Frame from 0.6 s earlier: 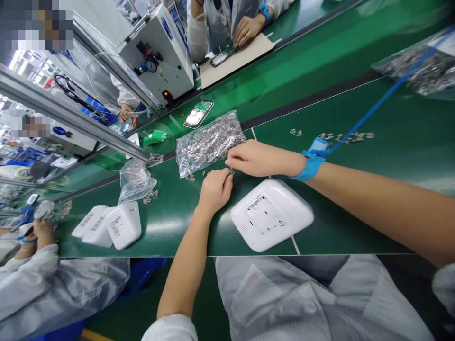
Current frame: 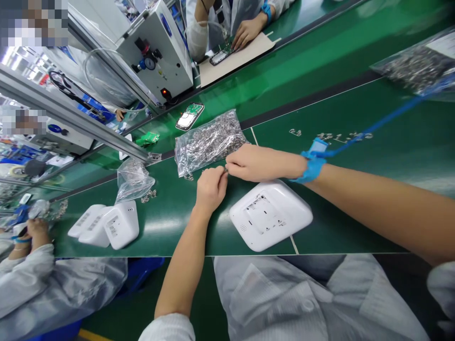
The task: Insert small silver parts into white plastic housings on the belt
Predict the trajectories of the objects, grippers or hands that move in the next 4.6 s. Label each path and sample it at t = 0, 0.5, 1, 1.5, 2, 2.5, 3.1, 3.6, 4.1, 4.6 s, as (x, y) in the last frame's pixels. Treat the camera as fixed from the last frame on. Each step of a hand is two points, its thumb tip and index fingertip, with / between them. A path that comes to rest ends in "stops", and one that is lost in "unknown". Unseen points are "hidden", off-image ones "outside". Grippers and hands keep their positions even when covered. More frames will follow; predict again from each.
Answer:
small silver spring contacts: (226, 169) (220, 175) (225, 170) (225, 172) (227, 165) (230, 172) (227, 168) (220, 166) (220, 161) (218, 165)
left hand: (226, 173)/(226, 174) (222, 173)/(221, 186) (227, 174)/(227, 165) (237, 178)/(223, 166) (222, 167)/(222, 166) (227, 172)/(224, 170) (227, 171)/(221, 168) (219, 168)/(210, 167) (219, 166)/(212, 168) (213, 169)/(211, 172)
right hand: (229, 167)/(244, 171) (227, 171)/(227, 178) (228, 169)/(226, 160) (231, 169)/(231, 171) (233, 160)/(233, 161) (239, 166)/(238, 170) (231, 162)/(228, 162) (223, 166)/(222, 168) (227, 156)/(226, 158) (228, 164)/(228, 169)

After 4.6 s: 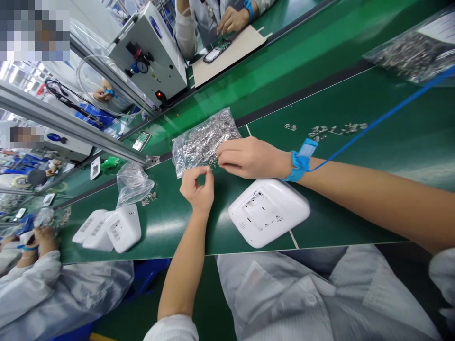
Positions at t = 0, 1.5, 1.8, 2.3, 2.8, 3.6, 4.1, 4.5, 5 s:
left hand: (209, 169)/(207, 172) (207, 174)/(211, 185) (204, 175)/(208, 188) (214, 177)/(214, 189) (209, 175)/(209, 187) (210, 176)/(211, 187) (214, 177)/(207, 189) (217, 176)/(207, 188) (210, 180)/(203, 192)
right hand: (224, 163)/(224, 168) (213, 162)/(220, 168) (219, 175)/(225, 169) (219, 175)/(209, 173) (217, 172)/(219, 169) (218, 166)/(216, 166) (219, 164)/(216, 169) (218, 162)/(227, 165) (212, 167)/(216, 176)

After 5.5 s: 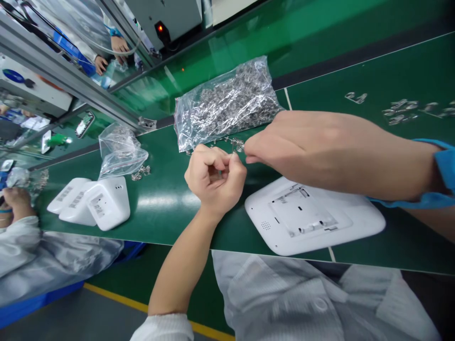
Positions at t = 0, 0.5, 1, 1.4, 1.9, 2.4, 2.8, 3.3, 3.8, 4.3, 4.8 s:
small silver spring contacts: (239, 146) (247, 144) (240, 144) (244, 148) (245, 144) (247, 159) (246, 156) (250, 145) (250, 148) (265, 130) (422, 227)
left hand: (237, 154)/(224, 173) (242, 156)/(247, 175) (239, 132)/(252, 153) (242, 156)/(247, 154) (244, 149)/(237, 146) (246, 157)/(242, 153) (247, 163)/(247, 144) (255, 156)/(246, 150) (253, 153)/(253, 147) (234, 154)/(237, 154) (291, 204)/(282, 193)
right hand: (259, 158)/(272, 165) (246, 140)/(263, 147) (260, 140)/(249, 152) (250, 142)/(255, 149) (261, 143)/(249, 155) (256, 163)/(249, 172) (261, 158)/(248, 171) (254, 138)/(253, 146) (257, 148)/(255, 153) (268, 131)/(268, 139) outside/(410, 229)

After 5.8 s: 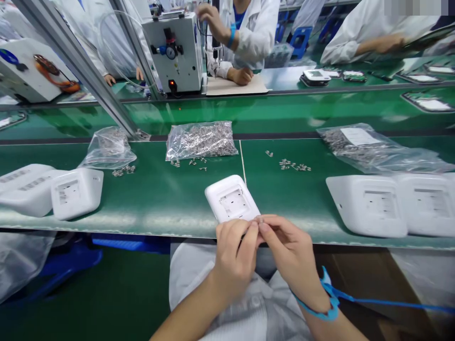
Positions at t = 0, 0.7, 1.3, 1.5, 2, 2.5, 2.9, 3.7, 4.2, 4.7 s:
white plastic housing: (232, 202) (232, 202) (229, 205) (229, 204) (227, 202) (227, 202) (228, 202) (226, 206) (195, 211) (193, 210)
small silver spring contacts: (257, 220) (270, 251) (246, 198) (241, 194) (242, 193) (241, 192) (240, 192) (239, 196) (202, 201) (202, 201)
small silver spring contact: hidden hidden hidden hidden hidden hidden hidden hidden (201, 176) (207, 209)
left hand: (256, 237)/(260, 225) (274, 275)/(263, 265) (263, 234)/(249, 213) (268, 236)/(249, 212) (260, 226)/(248, 208) (255, 223)/(250, 211) (253, 221)/(250, 211) (247, 224)/(247, 214) (219, 226)/(212, 217) (221, 230)/(214, 215)
right hand: (259, 223)/(256, 223) (268, 256)/(268, 256) (250, 200)/(252, 203) (244, 197)/(245, 200) (243, 194)/(248, 194) (240, 195)/(249, 194) (240, 196)/(249, 195) (230, 186)/(241, 186) (202, 177)/(203, 179) (209, 209)/(211, 213)

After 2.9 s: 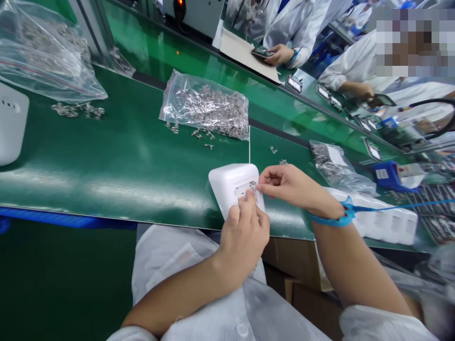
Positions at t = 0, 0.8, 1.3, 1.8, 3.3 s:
white plastic housing: (236, 192) (235, 196) (201, 197) stops
small silver spring contacts: (254, 185) (249, 188) (211, 187) stops
small silver spring contact: hidden hidden (211, 155) (218, 198) (220, 199)
left hand: (260, 217)/(257, 206) (254, 219)/(254, 209) (229, 220)/(221, 208) (231, 224)/(225, 207) (230, 226)/(224, 207)
right hand: (256, 189)/(262, 190) (249, 176)/(256, 178) (213, 157)/(212, 159) (220, 199)/(222, 204) (225, 201)/(228, 200)

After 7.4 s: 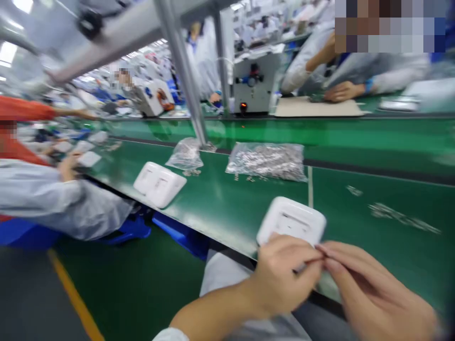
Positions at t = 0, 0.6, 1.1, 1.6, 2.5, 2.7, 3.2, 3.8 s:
white plastic housing: (292, 226) (299, 235) (312, 242) (315, 244) (312, 242) stops
small silver spring contact: (321, 254) (326, 236) (333, 238) (338, 240) (334, 239) (334, 238) (334, 240) (340, 242)
left hand: (322, 262)/(326, 258) (354, 297)/(321, 257) (391, 329)/(350, 269) (377, 316)/(353, 271) (347, 293)/(357, 278) (348, 295)/(364, 279) (344, 291)/(350, 269) (341, 289)/(346, 267)
right hand: (325, 258)/(322, 257) (328, 238)/(330, 241) (339, 239)/(340, 246) (336, 236)/(352, 244) (344, 239)/(343, 247) (343, 238)/(343, 249) (343, 242)/(348, 248) (335, 238)/(352, 247)

